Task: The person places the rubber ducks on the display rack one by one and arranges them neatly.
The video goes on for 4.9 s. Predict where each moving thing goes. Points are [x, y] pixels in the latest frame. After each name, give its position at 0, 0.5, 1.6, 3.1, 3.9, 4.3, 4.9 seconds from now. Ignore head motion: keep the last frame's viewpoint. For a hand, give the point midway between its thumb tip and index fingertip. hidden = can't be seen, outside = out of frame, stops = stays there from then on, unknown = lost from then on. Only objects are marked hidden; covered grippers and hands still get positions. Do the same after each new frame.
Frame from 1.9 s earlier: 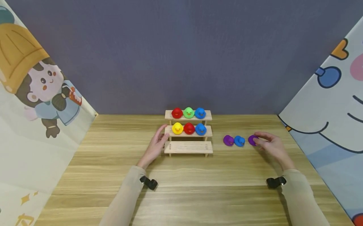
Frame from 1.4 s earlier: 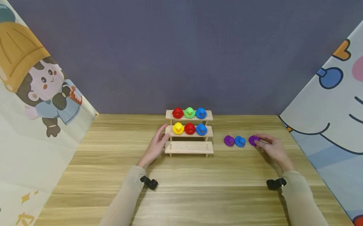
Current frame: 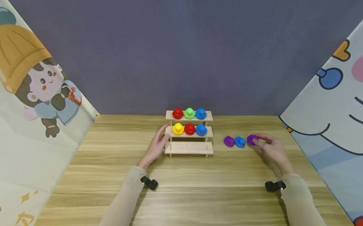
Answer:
purple rubber duck: [252, 140] [249, 139] [227, 146] [194, 147] [183, 146] [179, 147] [179, 146]
right hand: [257, 138] [253, 136] [230, 144] [196, 146] [184, 145] [179, 146] [178, 146]

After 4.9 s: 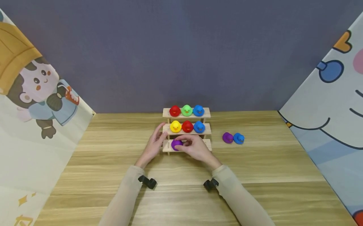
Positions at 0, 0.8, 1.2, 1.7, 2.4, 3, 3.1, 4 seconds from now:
right hand: [176, 145] [181, 143] [191, 142] [203, 140] [225, 138] [240, 136] [242, 136] [244, 138]

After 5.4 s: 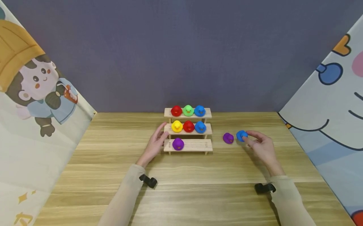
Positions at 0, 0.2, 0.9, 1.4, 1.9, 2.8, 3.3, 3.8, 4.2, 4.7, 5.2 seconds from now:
blue rubber duck: [242, 136] [239, 136] [225, 140] [213, 143] [203, 143] [192, 144] stops
right hand: [247, 135] [245, 135] [230, 141] [218, 143] [207, 143] [195, 144] [193, 145] [193, 145] [194, 144] [206, 141] [220, 137]

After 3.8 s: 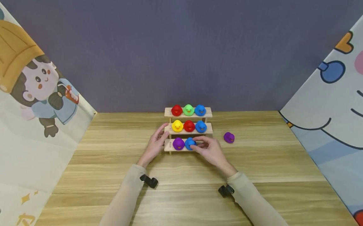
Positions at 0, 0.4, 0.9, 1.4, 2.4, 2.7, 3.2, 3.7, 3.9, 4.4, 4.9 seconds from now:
right hand: [193, 144] [195, 144] [207, 141] [220, 137] [234, 136] [234, 137] [234, 138] [234, 138] [234, 137] [232, 137] [229, 138]

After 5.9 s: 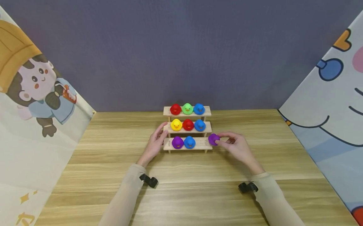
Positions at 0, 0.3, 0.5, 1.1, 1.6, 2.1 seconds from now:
purple rubber duck: [214, 139] [210, 141] [208, 141] [203, 142] stops
right hand: [219, 140] [216, 141] [213, 141] [206, 142] stops

